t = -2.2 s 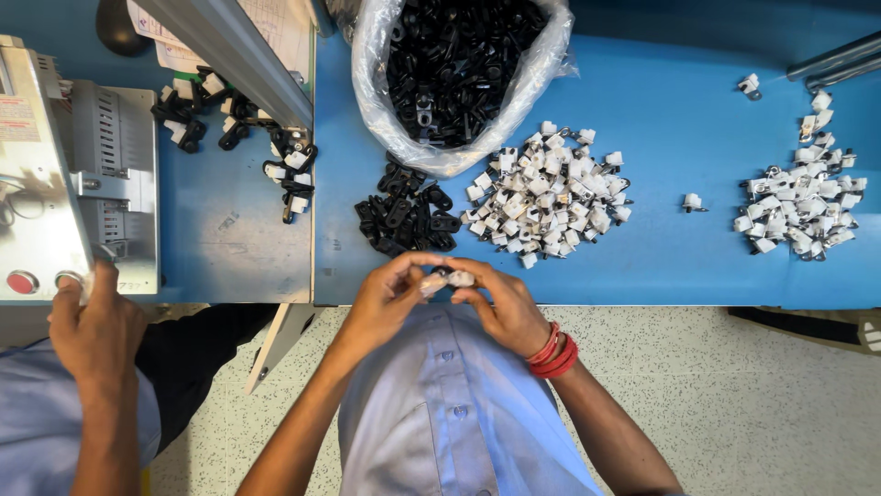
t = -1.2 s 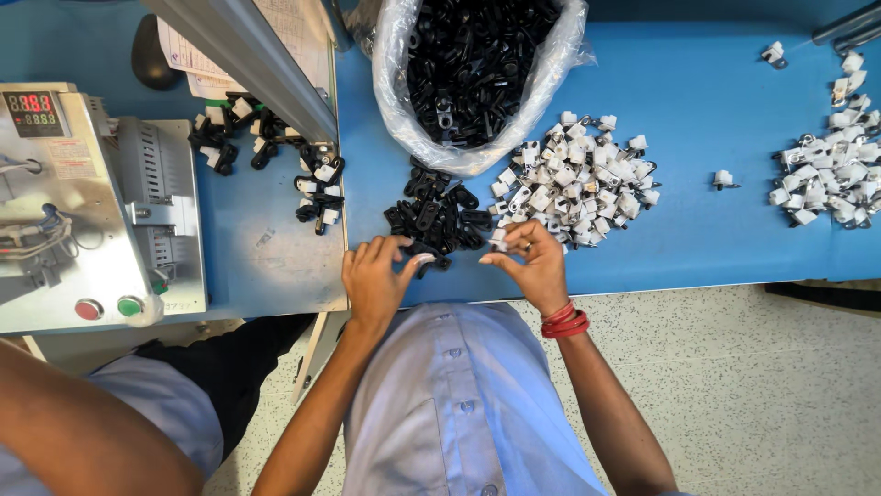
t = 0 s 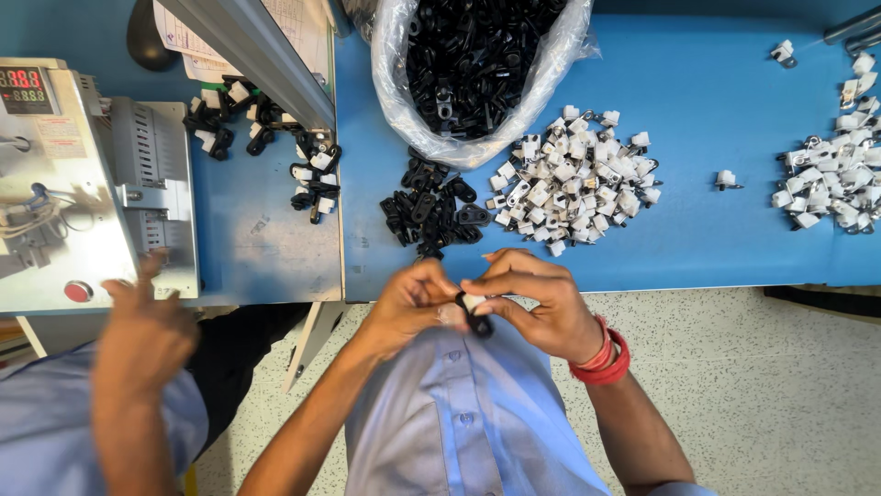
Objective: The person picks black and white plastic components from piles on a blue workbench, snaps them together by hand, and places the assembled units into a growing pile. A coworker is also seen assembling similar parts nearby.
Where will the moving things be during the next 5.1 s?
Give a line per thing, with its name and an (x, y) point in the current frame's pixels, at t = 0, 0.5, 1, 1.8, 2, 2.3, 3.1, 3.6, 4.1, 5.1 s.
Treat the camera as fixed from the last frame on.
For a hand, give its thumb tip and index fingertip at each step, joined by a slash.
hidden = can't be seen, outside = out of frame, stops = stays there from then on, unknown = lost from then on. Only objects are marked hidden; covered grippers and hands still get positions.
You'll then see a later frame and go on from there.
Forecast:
white plastic component: (474, 300) (479, 287) (492, 281) (486, 288) (483, 299) (484, 312) (471, 290) (359, 248) (254, 208) (254, 208)
black plastic housing: (476, 318) (467, 284) (475, 284) (468, 277) (466, 284) (471, 294) (466, 273) (363, 240) (263, 207) (263, 207)
white plastic component: hidden hidden hidden hidden hidden hidden hidden hidden (509, 214) (504, 274)
left hand: (455, 303)/(456, 296) (452, 291)/(458, 263) (453, 293)/(465, 280) (451, 271)/(461, 272) (450, 277)/(460, 275) (444, 277)/(461, 286) (442, 283)/(447, 257) (288, 196)/(266, 158) (464, 242)/(456, 218) (481, 292)/(478, 269)
right hand: (484, 306)/(472, 287) (476, 306)/(486, 274) (478, 297)/(509, 274) (469, 302)/(487, 278) (468, 323)/(481, 288) (464, 338)/(482, 296) (452, 307)/(474, 271) (473, 243)/(475, 213) (498, 230)/(517, 224) (503, 287)/(507, 266)

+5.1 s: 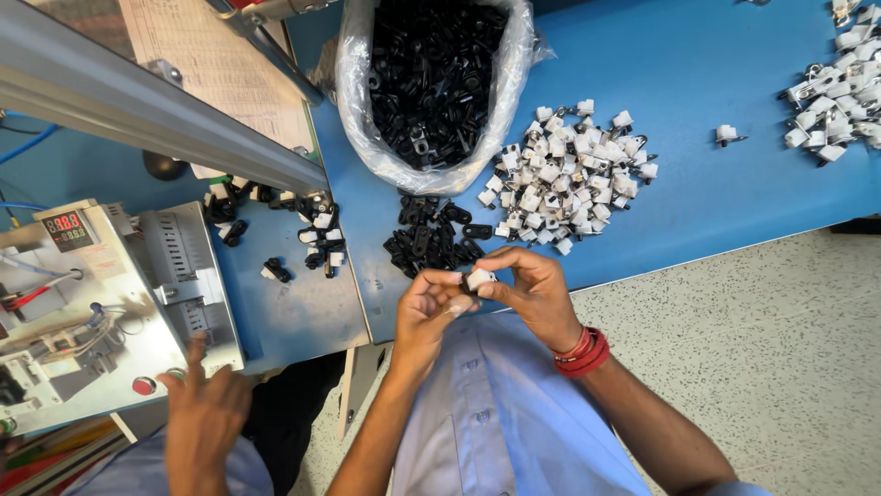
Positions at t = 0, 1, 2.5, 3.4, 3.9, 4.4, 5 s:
white plastic component: (480, 280) (468, 296) (468, 328) (465, 314) (468, 311) (408, 272) (297, 257)
black plastic housing: (467, 285) (455, 299) (455, 309) (459, 296) (466, 290) (406, 282) (280, 254)
black plastic housing: hidden (441, 241) (441, 241) (441, 241) (441, 241) (441, 241) (468, 251)
left hand: (464, 302)/(457, 281) (447, 312)/(440, 300) (437, 304)/(443, 307) (437, 311)/(443, 284) (444, 309)/(449, 287) (394, 293)/(390, 266) (472, 244)/(481, 212)
right hand: (480, 293)/(479, 272) (464, 313)/(465, 285) (462, 343)/(465, 312) (454, 337)/(466, 304) (456, 340)/(474, 300) (460, 296)/(458, 256) (501, 260)/(488, 234)

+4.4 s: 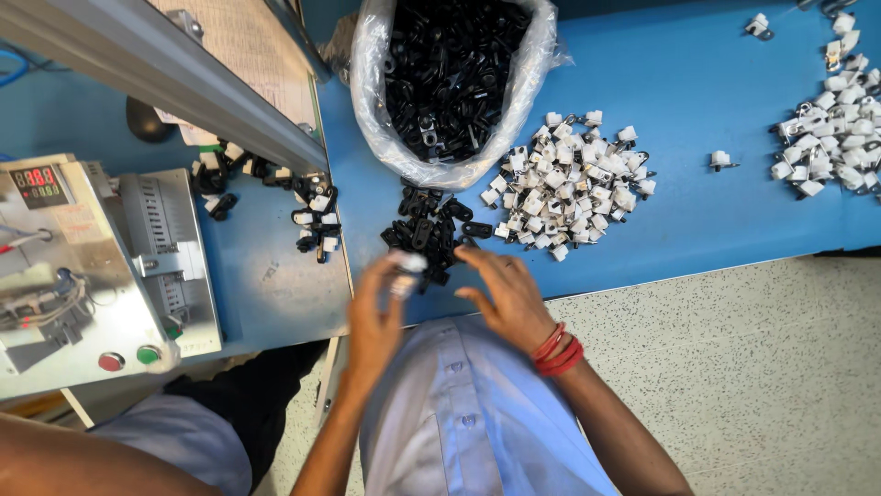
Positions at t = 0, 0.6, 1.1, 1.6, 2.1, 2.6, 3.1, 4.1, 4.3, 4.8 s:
white plastic component: (410, 263) (291, 251) stops
black plastic housing: (407, 274) (283, 251) stops
white plastic component: hidden hidden (516, 260) (513, 271) (509, 285) (505, 302) (514, 290) (500, 310) (474, 312) (480, 336)
black plastic housing: (478, 230) (487, 243) (492, 251) (501, 265) (512, 281) (524, 301) (509, 288) (474, 309) (454, 300) (463, 320)
left hand: (396, 284)/(393, 257) (475, 239)/(486, 208) (462, 259)/(457, 235) (485, 254)/(489, 238) (491, 244)/(493, 224) (460, 306)/(461, 280) (463, 301)/(478, 286) (447, 298)/(464, 295) (446, 287)/(454, 282) (454, 280)/(465, 293)
right hand: (464, 290)/(464, 250) (503, 257)/(491, 229) (498, 270)/(503, 254) (494, 295)/(490, 281) unknown

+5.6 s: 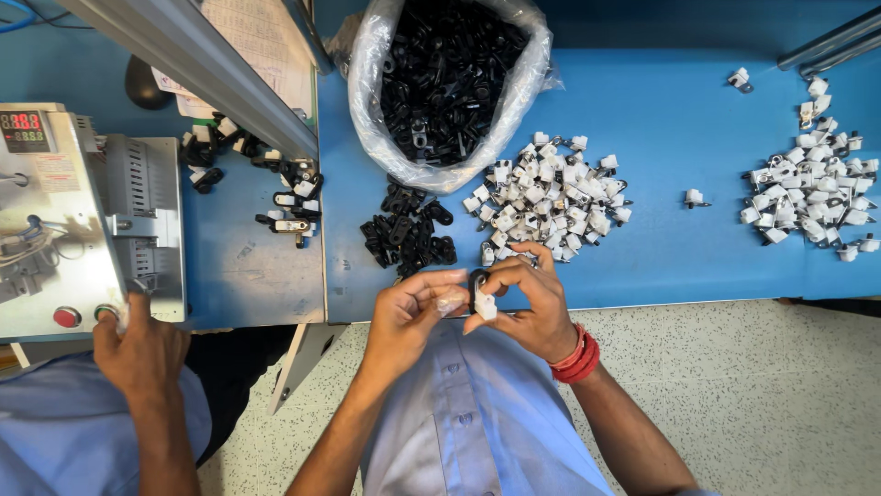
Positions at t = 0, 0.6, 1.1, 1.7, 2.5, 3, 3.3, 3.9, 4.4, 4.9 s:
white plastic component: (485, 303) (338, 225) stops
black plastic housing: (478, 285) (337, 238) (344, 230) stops
white plastic component: (487, 254) (487, 254) (491, 277) (500, 260) (538, 254) (524, 276) (521, 270) (498, 308) (497, 288) (505, 298)
black plastic housing: hidden hidden hidden (478, 274) (479, 245) stops
black plastic housing: hidden hidden hidden hidden hidden (494, 275) (502, 278) (480, 327) (490, 302) (490, 298)
left hand: (453, 298)/(461, 275) (335, 253)/(329, 224) (464, 264)/(467, 241) (458, 269)/(469, 250) (465, 293)/(471, 269) (492, 280)/(486, 262) (484, 287)/(489, 263) (468, 313)/(463, 306) (466, 308)/(466, 302) (470, 300)/(474, 279)
right hand: (467, 327)/(487, 289) (502, 277)/(509, 251) (490, 282)/(498, 274) (492, 274)/(500, 253) (535, 261)/(545, 249) (516, 285)/(524, 268) (514, 281)/(521, 265) (509, 307)/(502, 304) (500, 295)/(497, 272) (490, 320)/(501, 281)

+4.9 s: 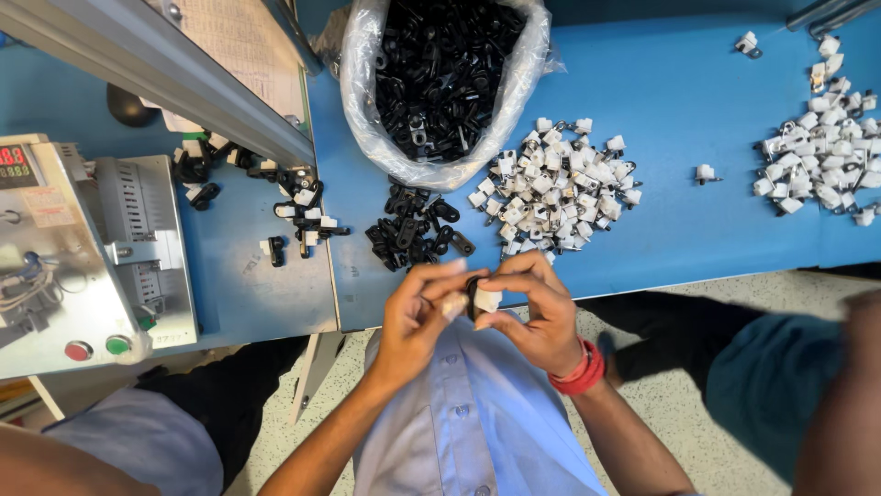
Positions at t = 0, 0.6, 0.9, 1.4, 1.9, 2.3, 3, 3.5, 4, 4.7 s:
white plastic component: (486, 299) (489, 300) (462, 300) (455, 308) (469, 310) (471, 303) (376, 258) (231, 220) stops
black plastic housing: (474, 298) (474, 299) (450, 288) (441, 292) (457, 292) (463, 287) (372, 268) (228, 229) stops
white plastic component: hidden hidden hidden hidden hidden hidden hidden (505, 250) (475, 272) (465, 321)
black plastic housing: hidden hidden hidden hidden hidden hidden (428, 289) (428, 289) (437, 286) (446, 328)
left hand: (456, 300)/(459, 278) (450, 300)/(458, 292) (442, 285)/(452, 285) (440, 290)/(444, 283) (441, 293)/(453, 279) (449, 300)/(459, 278) (364, 275)/(358, 257) (376, 292)/(372, 272) (425, 301)/(427, 277) (441, 303)/(461, 316)
right hand: (475, 321)/(484, 280) (466, 314)/(496, 288) (464, 299)/(477, 281) (455, 319)/(472, 294) (461, 328)/(476, 292) (462, 328)/(481, 288) (469, 279)/(460, 240) (508, 261)/(516, 245) (472, 278)/(478, 269) (477, 315)/(467, 315)

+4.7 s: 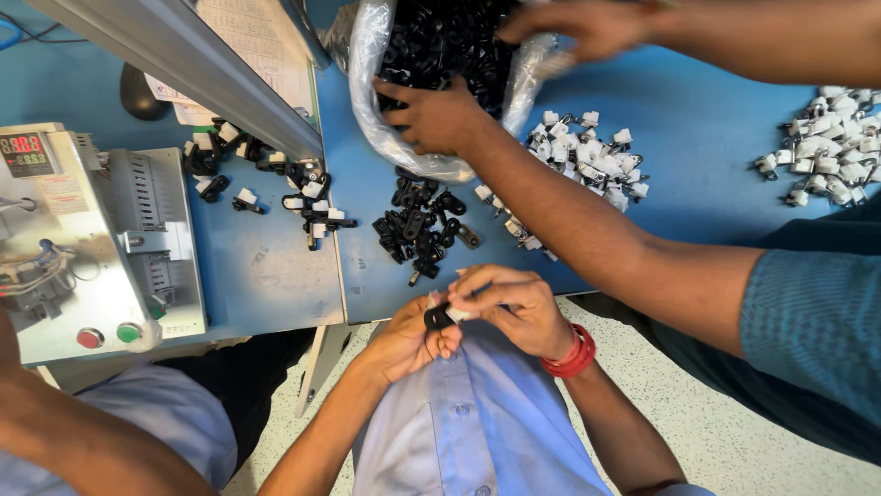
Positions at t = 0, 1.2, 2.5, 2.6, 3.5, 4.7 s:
white plastic component: (460, 311) (471, 294) (467, 320) (467, 319) (214, 220) (271, 230)
black plastic housing: (439, 317) (458, 294) (463, 297) (466, 295) (205, 214) (278, 238)
left hand: (437, 293)/(457, 307) (434, 307)/(448, 289) (452, 313)/(464, 286) (460, 307)/(467, 279) (230, 239)/(205, 211) (441, 269)/(447, 246)
right hand: (471, 305)/(460, 304) (457, 309)/(488, 281) (453, 341)/(483, 302) (452, 337)/(484, 300) (466, 218)/(457, 197) (471, 264)/(475, 249)

